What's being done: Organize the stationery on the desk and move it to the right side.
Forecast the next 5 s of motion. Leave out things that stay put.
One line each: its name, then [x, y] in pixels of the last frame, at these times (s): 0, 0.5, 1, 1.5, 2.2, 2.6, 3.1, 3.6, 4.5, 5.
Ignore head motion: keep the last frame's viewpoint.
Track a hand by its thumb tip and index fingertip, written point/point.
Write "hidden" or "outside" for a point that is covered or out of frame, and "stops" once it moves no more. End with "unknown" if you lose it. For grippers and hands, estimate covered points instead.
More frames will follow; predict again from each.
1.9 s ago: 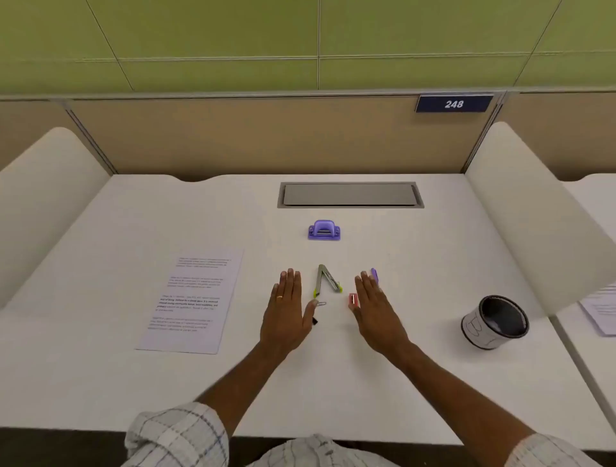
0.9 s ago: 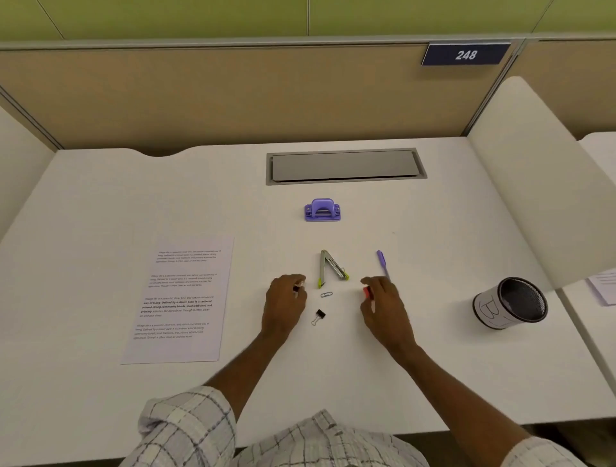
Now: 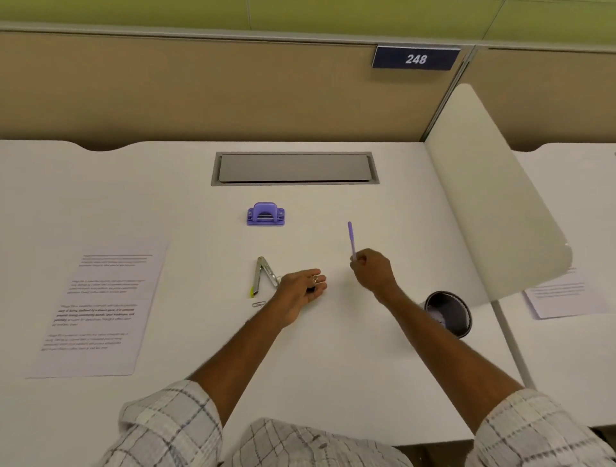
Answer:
purple pen: [353, 246] [409, 220] [399, 225] stops
red sharpener: [366, 268] [390, 239] [412, 214] [410, 216] stops
black binder clip: [312, 286] [379, 228] stops
black binder clip: [252, 324] [252, 324] [252, 324] [252, 324] [252, 324] [252, 324] [248, 307] [305, 258] [356, 228] [357, 227]
green and silver stapler: [263, 273] [263, 273] [263, 273] [263, 273] [263, 273] [259, 276] [268, 276] [356, 248] [401, 244] [387, 238]
left hand: [314, 285]/[322, 275] [379, 229]/[375, 224] [381, 219]/[374, 213] [355, 236]/[344, 217] [251, 312]/[236, 293] [248, 332]/[245, 324] [236, 312]/[239, 311] [296, 263]/[298, 259] [347, 229]/[344, 224] [270, 276]/[278, 270]
right hand: [355, 261]/[353, 265] [415, 234]/[413, 232] [404, 221]/[406, 214] [382, 225]/[382, 209] [274, 283]/[269, 259] [248, 291]/[253, 274] [261, 293]/[260, 278] [350, 262]/[349, 248] [366, 245]/[368, 227] [317, 293]/[314, 283]

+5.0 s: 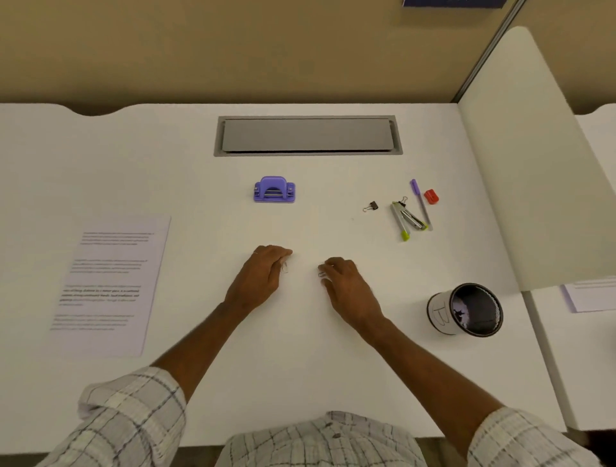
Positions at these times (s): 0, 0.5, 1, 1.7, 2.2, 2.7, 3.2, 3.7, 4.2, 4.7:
black binder clip: [372, 206] [372, 206] [372, 206] [372, 206] [372, 206] [372, 206] [372, 206] [372, 206] [396, 202] [394, 202]
paper clip: [285, 266] [284, 270] [266, 290] [263, 290] [353, 268] [390, 232] [386, 227] [390, 227] [395, 227] [399, 227]
paper clip: [322, 273] [324, 277] [310, 282] [232, 288] [316, 262] [369, 225] [367, 216] [374, 217] [381, 218] [388, 218]
paper clip: [267, 268] [257, 263] [247, 259] [239, 280] [317, 257] [366, 223] [368, 216] [372, 214] [377, 213] [382, 211]
left hand: [276, 261]/[285, 253] [281, 270]/[284, 265] [238, 260]/[243, 258] [222, 284]/[232, 281] [312, 256]/[317, 256] [371, 210]/[370, 220] [362, 206]/[363, 209] [339, 243]/[335, 219] [309, 269]/[302, 244] [289, 284]/[282, 259]
right hand: [327, 279]/[324, 268] [334, 280]/[331, 285] [315, 282]/[303, 279] [275, 285]/[276, 289] [349, 260]/[345, 255] [394, 225]/[386, 219] [394, 232]/[385, 211] [363, 228]/[375, 206] [371, 230]/[389, 205] [324, 281]/[338, 250]

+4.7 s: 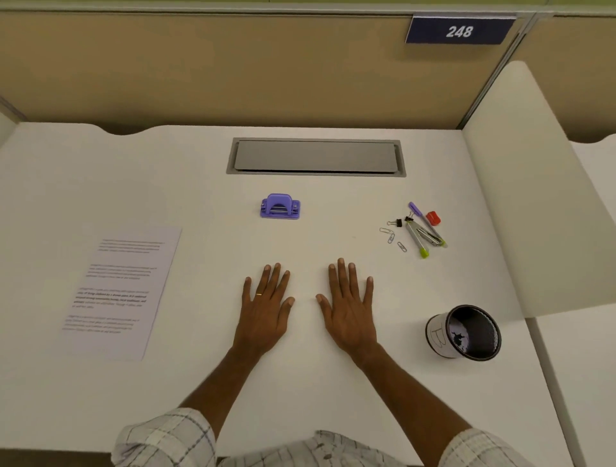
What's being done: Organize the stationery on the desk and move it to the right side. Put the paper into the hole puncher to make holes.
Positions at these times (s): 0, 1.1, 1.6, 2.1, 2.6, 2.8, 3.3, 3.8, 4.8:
printed paper sheets: [120, 291] [120, 291] [120, 291] [125, 287] [125, 285] [123, 281] [139, 282] [222, 306] [280, 255]
left hand: [288, 298]/[284, 273] [104, 342]/[86, 316] [101, 347]/[78, 321] [108, 346]/[81, 321] [103, 344]/[75, 321] [95, 346]/[53, 327] [64, 329]/[69, 318] [143, 323]/[143, 312] [217, 246]/[216, 241]
right hand: [323, 296]/[337, 267] [144, 307]/[158, 270] [124, 251]/[146, 225] [137, 235]/[158, 220] [135, 235]/[140, 228] [141, 234]/[149, 229] [179, 239]/[183, 233] [271, 284]/[273, 282] [333, 246]/[335, 243]

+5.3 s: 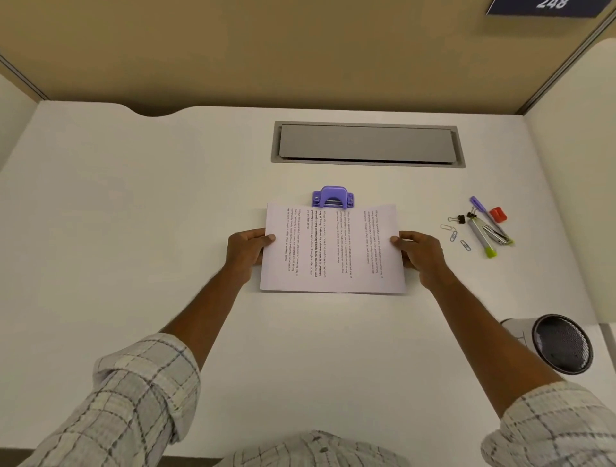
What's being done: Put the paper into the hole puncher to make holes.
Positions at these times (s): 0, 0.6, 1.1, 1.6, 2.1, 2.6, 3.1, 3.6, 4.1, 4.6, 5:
left hand: [274, 238]/[269, 233] [273, 228]/[269, 222] [319, 251]/[314, 227] [342, 273]/[334, 244] [343, 272]/[333, 243] [342, 272]/[333, 244] [341, 270]/[334, 240] [268, 233]/[255, 227] [272, 231]/[261, 226] [271, 233]/[258, 225] [273, 237]/[259, 227]
right hand: [394, 240]/[394, 236] [390, 234]/[392, 231] [376, 212]/[372, 194] [325, 214]/[332, 185] [318, 216]/[330, 183] [313, 225]/[330, 188] [340, 210]/[357, 182] [388, 230]/[393, 233] [388, 238]/[397, 237] [387, 241]/[386, 234] [385, 250]/[386, 243]

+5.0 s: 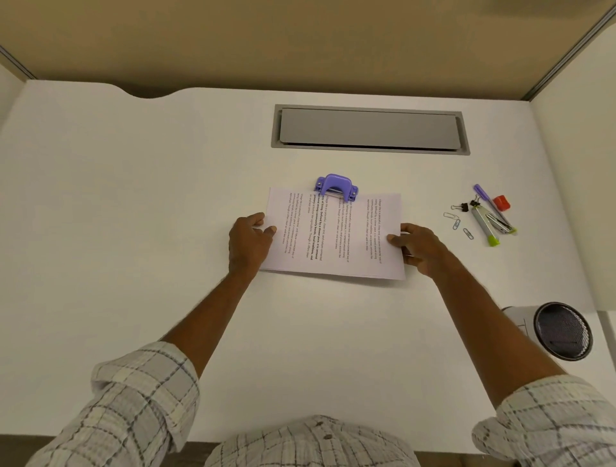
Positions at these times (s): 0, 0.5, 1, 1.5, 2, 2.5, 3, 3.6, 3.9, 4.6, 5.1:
printed paper sheets: [334, 233] [337, 235] [336, 235] [336, 248] [365, 248] [356, 230] [353, 241] [360, 253] [364, 259] [353, 266] [292, 255]
left hand: [274, 225]/[259, 214] [316, 212]/[319, 198] [341, 201]/[354, 179] [350, 201]/[357, 179] [345, 197]/[349, 192] [299, 211]/[304, 205] [298, 249]/[311, 233] [296, 274]/[308, 252] [293, 283]/[301, 262] [291, 287]/[300, 269] [236, 259]/[233, 244]
right hand: [387, 238]/[388, 232] [392, 233]/[390, 223] [392, 236]/[392, 228] [393, 247]/[393, 238] [423, 193]/[418, 187] [404, 253]/[396, 234] [398, 265]/[395, 240] [400, 286]/[401, 266] [400, 294]/[398, 274] [391, 299]/[390, 278] [348, 275]/[343, 269]

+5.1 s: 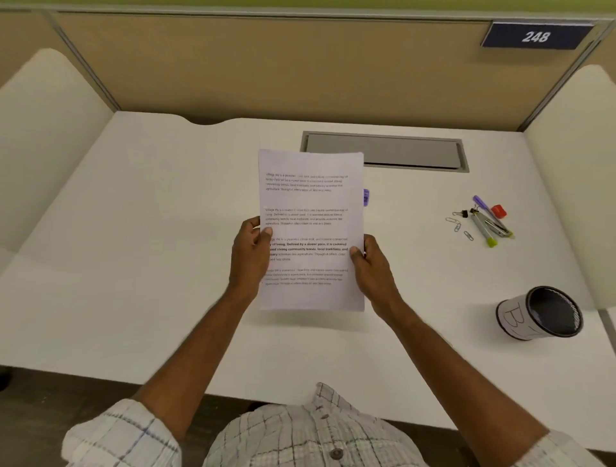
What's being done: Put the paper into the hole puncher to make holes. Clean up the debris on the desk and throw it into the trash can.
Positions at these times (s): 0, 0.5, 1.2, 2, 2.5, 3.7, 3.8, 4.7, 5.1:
printed paper sheets: [311, 231] [229, 265] [210, 262] stops
tiny paper scraps: hidden [360, 266] [360, 266] [360, 266] [360, 266] [369, 271] [379, 269] [562, 310] [546, 292]
left hand: [267, 227]/[265, 218] [191, 256]/[195, 247] [196, 257]/[188, 241] [295, 274]/[295, 250] stops
right hand: [356, 247]/[352, 244] [261, 274]/[266, 266] [267, 281]/[271, 274] [335, 262]/[362, 247] [381, 278]/[375, 263] [376, 273]/[370, 268] [385, 268]/[380, 266] [566, 310]/[565, 305] [555, 293]/[552, 287]

